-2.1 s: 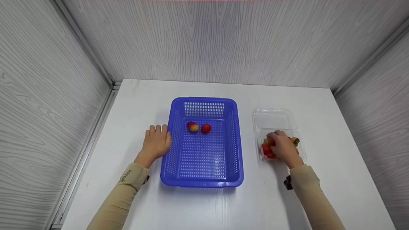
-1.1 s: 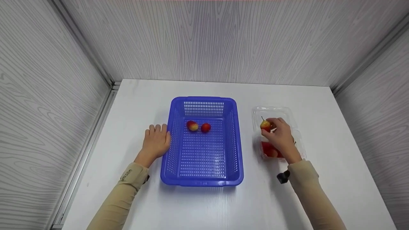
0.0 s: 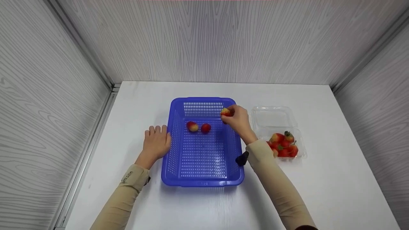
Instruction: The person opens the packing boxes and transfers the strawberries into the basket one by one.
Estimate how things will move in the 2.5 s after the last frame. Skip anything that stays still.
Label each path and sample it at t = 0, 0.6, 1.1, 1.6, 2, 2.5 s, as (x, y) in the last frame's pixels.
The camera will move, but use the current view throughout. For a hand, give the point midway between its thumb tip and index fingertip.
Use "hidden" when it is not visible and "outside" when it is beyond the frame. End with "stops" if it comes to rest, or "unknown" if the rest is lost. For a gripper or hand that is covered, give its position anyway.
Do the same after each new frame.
right hand: (221, 111) (216, 118) (215, 124) stops

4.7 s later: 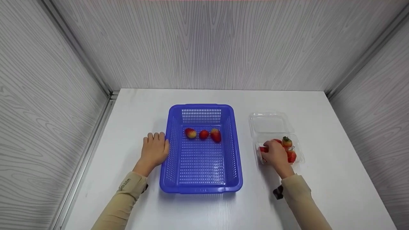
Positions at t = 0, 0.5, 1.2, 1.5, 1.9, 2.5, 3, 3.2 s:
small red strawberry: (263, 149) (264, 149) (265, 144) (264, 140) (252, 131) (226, 128) (210, 132) (203, 134)
right hand: (259, 146) (259, 146) (261, 141) (260, 137) (247, 127) (222, 124) (207, 129) (200, 132)

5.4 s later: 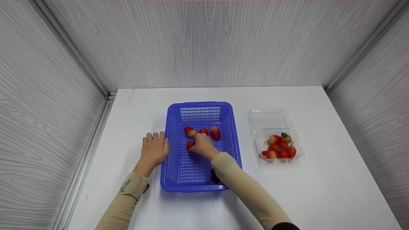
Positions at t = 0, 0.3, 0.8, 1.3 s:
right hand: (189, 143) (188, 143) (193, 131) (223, 116)

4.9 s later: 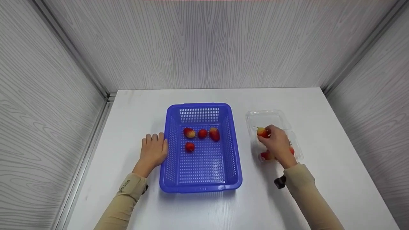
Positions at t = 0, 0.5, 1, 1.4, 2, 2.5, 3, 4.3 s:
yellow-topped strawberry with thin stem: (263, 132) (246, 128) (223, 127) (210, 134) (204, 146) (203, 146) (202, 147) (204, 149)
right hand: (258, 130) (242, 125) (218, 125) (207, 132) (203, 143) (201, 144) (200, 145) (210, 131)

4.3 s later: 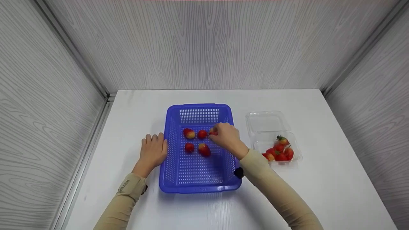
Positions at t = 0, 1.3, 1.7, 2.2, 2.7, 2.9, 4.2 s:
yellow-topped strawberry with green leaves: (282, 141) (282, 141) (281, 140) (276, 142) (277, 140) (278, 138) (232, 134)
right hand: (210, 132) (282, 138) (279, 138) (274, 141) (273, 138) (274, 137) (227, 132)

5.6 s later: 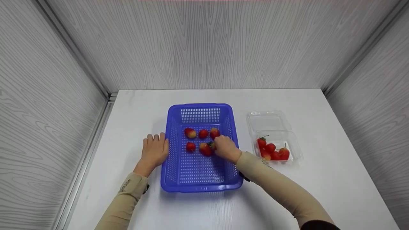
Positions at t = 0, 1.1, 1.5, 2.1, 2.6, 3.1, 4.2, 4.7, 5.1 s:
red strawberry with green stem: (261, 142) (261, 142) (261, 142) (261, 142) (262, 141) (263, 141) (268, 138) (268, 135) (262, 133)
right hand: (215, 145) (219, 135) (242, 119) (264, 136) (260, 139) (259, 140) (264, 136) (265, 134) (259, 131)

